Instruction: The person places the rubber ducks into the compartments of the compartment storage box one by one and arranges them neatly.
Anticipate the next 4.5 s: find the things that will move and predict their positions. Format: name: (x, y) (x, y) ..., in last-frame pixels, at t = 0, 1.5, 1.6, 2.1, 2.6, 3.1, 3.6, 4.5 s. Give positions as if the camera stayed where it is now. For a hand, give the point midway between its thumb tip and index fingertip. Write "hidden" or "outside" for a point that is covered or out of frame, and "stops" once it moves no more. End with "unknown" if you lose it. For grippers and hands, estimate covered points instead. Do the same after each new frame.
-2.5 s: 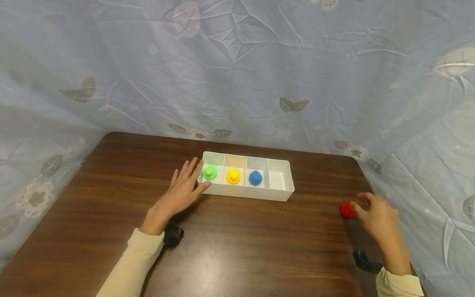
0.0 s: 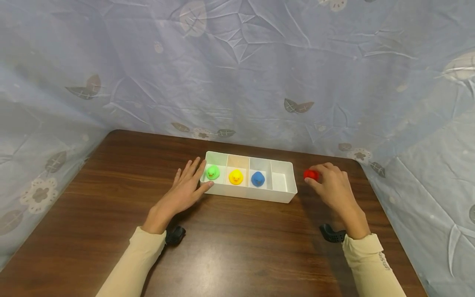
red rubber duck: (312, 176) (286, 174) (285, 174) (277, 187) (277, 187) (282, 185) (280, 186) (278, 182)
right hand: (306, 175) (282, 175) (281, 175) (281, 174) (274, 180) (281, 174) (282, 183) (277, 175)

